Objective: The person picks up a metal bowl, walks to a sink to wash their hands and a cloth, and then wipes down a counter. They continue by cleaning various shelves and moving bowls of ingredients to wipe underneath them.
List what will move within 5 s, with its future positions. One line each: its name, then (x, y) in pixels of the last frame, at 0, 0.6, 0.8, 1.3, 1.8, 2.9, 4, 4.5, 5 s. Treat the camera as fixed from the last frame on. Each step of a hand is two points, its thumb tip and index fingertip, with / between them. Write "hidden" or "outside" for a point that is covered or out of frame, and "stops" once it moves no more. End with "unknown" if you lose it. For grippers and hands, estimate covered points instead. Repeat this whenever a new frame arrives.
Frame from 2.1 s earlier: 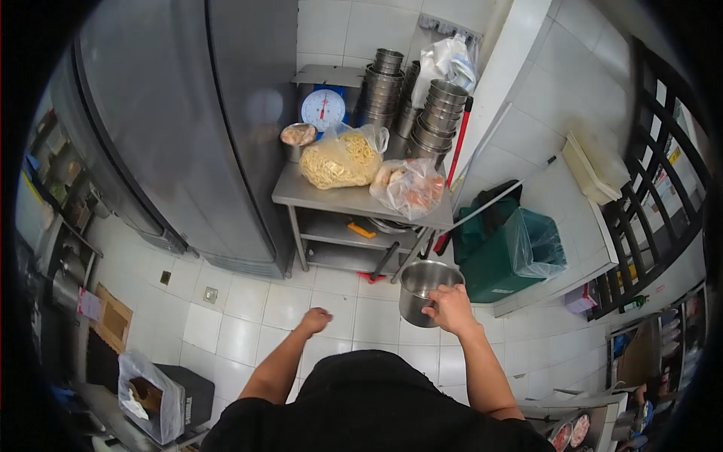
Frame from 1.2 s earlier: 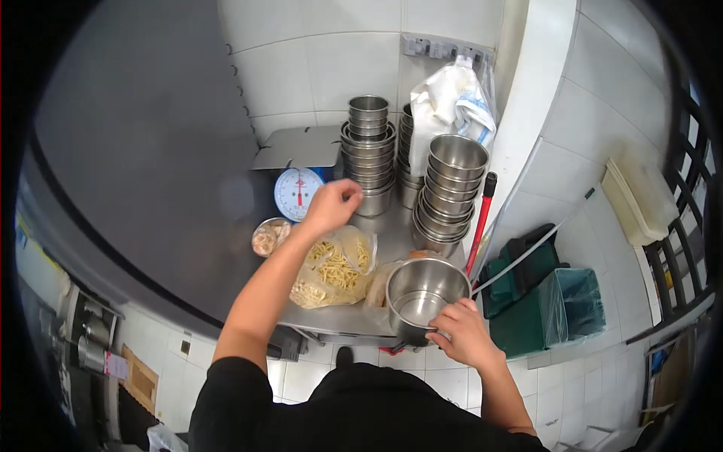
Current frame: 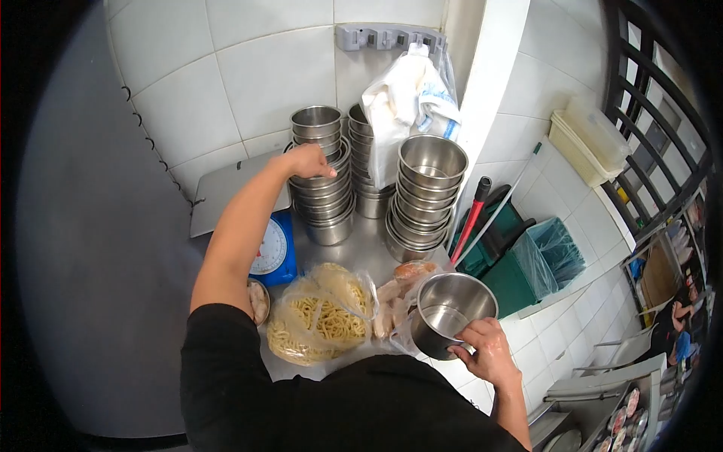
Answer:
wide steel pot: (452, 313) (411, 262) (382, 215) (305, 135) (331, 152) hidden hidden hidden hidden
stack of small steel cups: (316, 132) (305, 122) (288, 86) (284, 53) (321, 127) hidden hidden hidden hidden
left hand: (334, 176)/(319, 173) (318, 112)/(301, 126) (303, 86)/(281, 99) (299, 63)/(269, 76) (331, 140)/(310, 152) outside outside unknown
right hand: (455, 350)/(462, 340) (424, 308)/(426, 298) (402, 259)/(403, 248) (315, 162)/(307, 147) (455, 379)/(458, 367) outside outside unknown

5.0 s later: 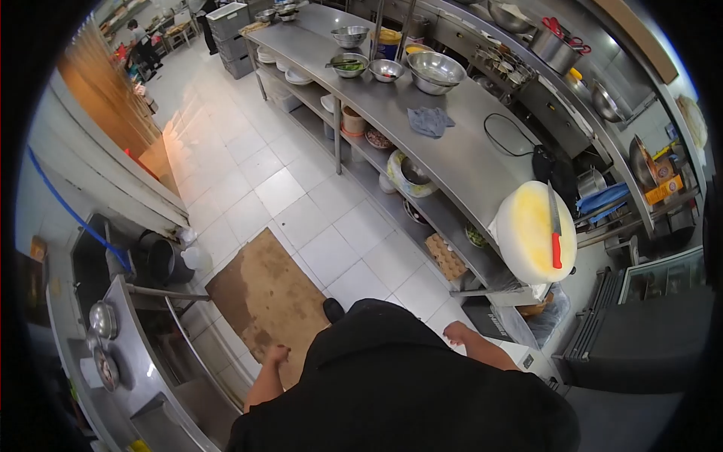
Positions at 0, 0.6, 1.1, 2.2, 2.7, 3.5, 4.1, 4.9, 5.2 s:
gray-blue cloth: (429, 121) (429, 121) (413, 111) (287, 210) (140, 309) (146, 402) (125, 384) (136, 412) (120, 351)
clear plastic tub: (176, 412) (176, 412) (176, 412) (176, 412) (176, 412) (176, 412) (175, 409) (141, 449) (114, 420)
left hand: (290, 349)/(289, 351) (290, 273)/(285, 273) (291, 279)/(290, 284) (296, 366)/(302, 369) (302, 379)/(308, 380) (171, 434)/(174, 435) (183, 417)/(192, 420) outside (119, 432)/(122, 432)
right hand: (444, 335)/(447, 339) (406, 154)/(410, 135) (403, 111)/(417, 103) (287, 221)/(283, 206) (136, 303)/(130, 300) (153, 410)/(150, 412) (141, 396)/(126, 384) (140, 407)/(137, 412) (129, 353)/(121, 349)

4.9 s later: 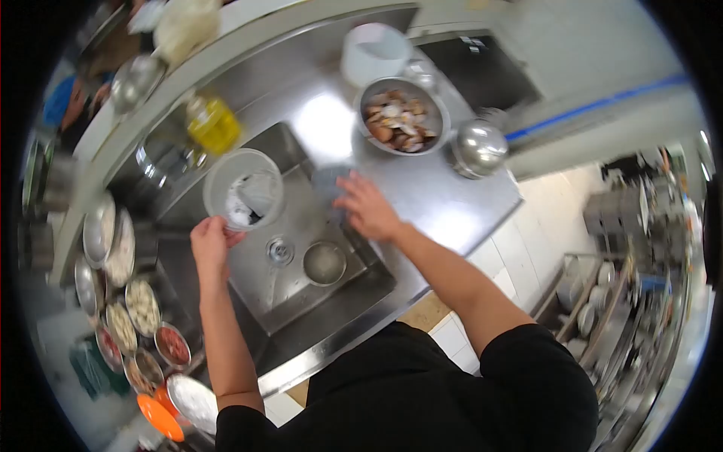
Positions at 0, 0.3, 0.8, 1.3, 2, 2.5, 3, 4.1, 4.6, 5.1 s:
gray-blue cloth: (332, 190) (462, 217) (435, 259) (355, 266) (224, 231) (218, 210) hidden hidden (215, 216) (227, 235)
clear plastic tub: (244, 190) (292, 102) (299, 97) stops
left hand: (220, 219)/(228, 223) (265, 113)/(267, 122) (217, 190)/(206, 162) (196, 186)/(184, 163) (238, 226)/(228, 214) (205, 201)/(207, 184) (228, 204)/(216, 187) (237, 202)/(232, 192) (231, 210)/(218, 192) (237, 213)/(228, 201)
right hand: (352, 216)/(339, 203) (461, 243)/(466, 222) (421, 282)/(430, 261) (308, 268)/(307, 262) (197, 227)/(209, 220) (215, 181)/(208, 188) (201, 208)/(217, 210) (210, 203)/(223, 203) (208, 202)/(217, 197) (214, 206)/(227, 204)

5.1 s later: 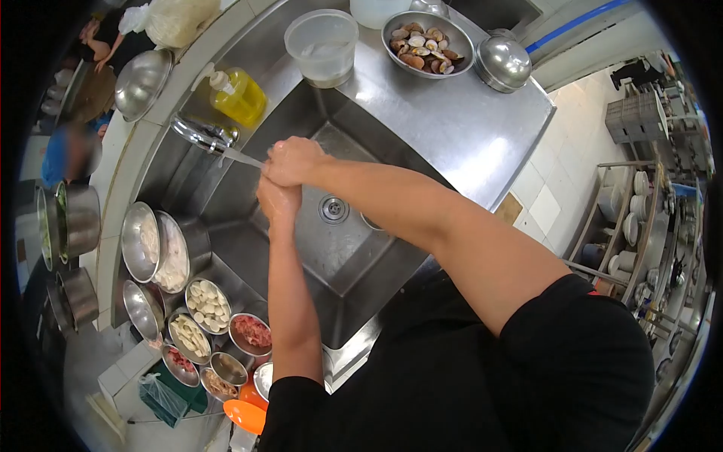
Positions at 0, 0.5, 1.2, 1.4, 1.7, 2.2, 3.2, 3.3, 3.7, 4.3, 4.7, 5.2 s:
gray-blue cloth: (290, 193) (309, 208) (422, 217) (495, 242) (538, 268) (528, 332) (603, 280) (623, 269) (676, 262) (653, 253) (654, 242) (662, 204)
left hand: (294, 168)/(280, 159) (315, 197)/(314, 191) (242, 159)/(253, 148) (203, 154)/(207, 144) (316, 123)/(271, 115) (540, 231)/(544, 213) (594, 190)/(588, 183) (600, 192)/(595, 186) (587, 186)/(580, 180) (611, 189)/(604, 187) (611, 157)/(605, 153) (631, 149)/(627, 146)
right hand: (268, 167)/(279, 163) (286, 182)/(294, 179) (437, 202)/(430, 210) (513, 235)/(502, 237) (546, 269)/(539, 269) (530, 336)/(525, 337) (608, 282)/(603, 284) (626, 276)/(621, 277) (679, 278)/(678, 275) (652, 241)/(655, 248) (653, 241)/(656, 249) (659, 195)/(664, 201)

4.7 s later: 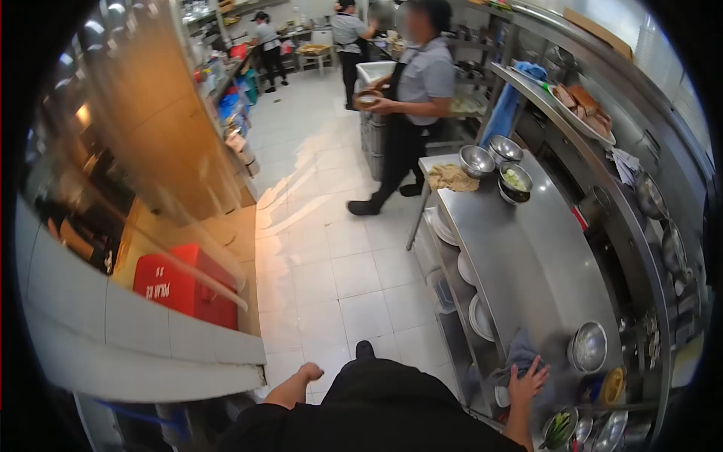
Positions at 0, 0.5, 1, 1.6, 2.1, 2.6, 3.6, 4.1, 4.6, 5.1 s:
gray-blue cloth: (523, 357) (486, 260) (429, 181) (437, 150) (412, 134) (418, 50) (420, 31) (424, 88) (450, 81) (448, 82)
left hand: (324, 374)/(317, 373) (347, 293)/(343, 289) (309, 280)/(305, 284) (330, 250)/(326, 256) (335, 147)/(331, 150) (362, 139)/(358, 145) (374, 82)/(370, 81) (361, 86)/(359, 87) (364, 90)/(361, 91) (370, 89)/(366, 90)
right hand: (515, 367)/(539, 356) (465, 262)/(486, 244) (418, 185)/(413, 183) (418, 153)/(420, 152) (422, 121)/(416, 129) (425, 46)/(421, 45) (421, 35)/(420, 34) (430, 88)/(431, 89) (450, 80)/(459, 81) (447, 82)/(456, 81)

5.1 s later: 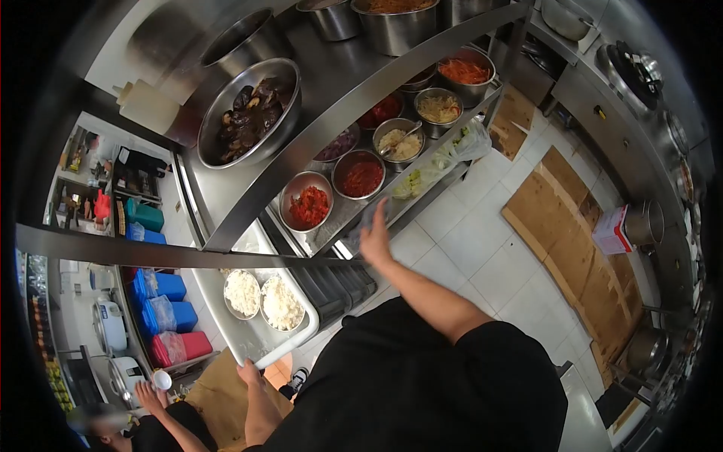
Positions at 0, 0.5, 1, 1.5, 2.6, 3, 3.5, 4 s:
gray-blue cloth: (367, 224) (423, 174) (400, 239) (411, 265) (405, 276) (384, 302) (386, 310) (383, 312)
steel pot of red chili sauce: (358, 176) (358, 176) (358, 176) (359, 174) (381, 258) (362, 291) (367, 274) (372, 267)
left hand: (249, 360)/(246, 357) (249, 359)/(245, 357) (339, 266)/(331, 254) (346, 187)/(349, 195) (349, 282)/(341, 281) (328, 294)/(324, 289) (328, 289)/(326, 282) (334, 293)/(330, 289)
right hand: (365, 227)/(386, 197) (411, 179)/(430, 154) (426, 221)/(399, 212) (444, 242)/(417, 235) (395, 260)/(409, 254) (365, 283)/(371, 274) (372, 274)/(382, 263) (376, 273)/(391, 265)

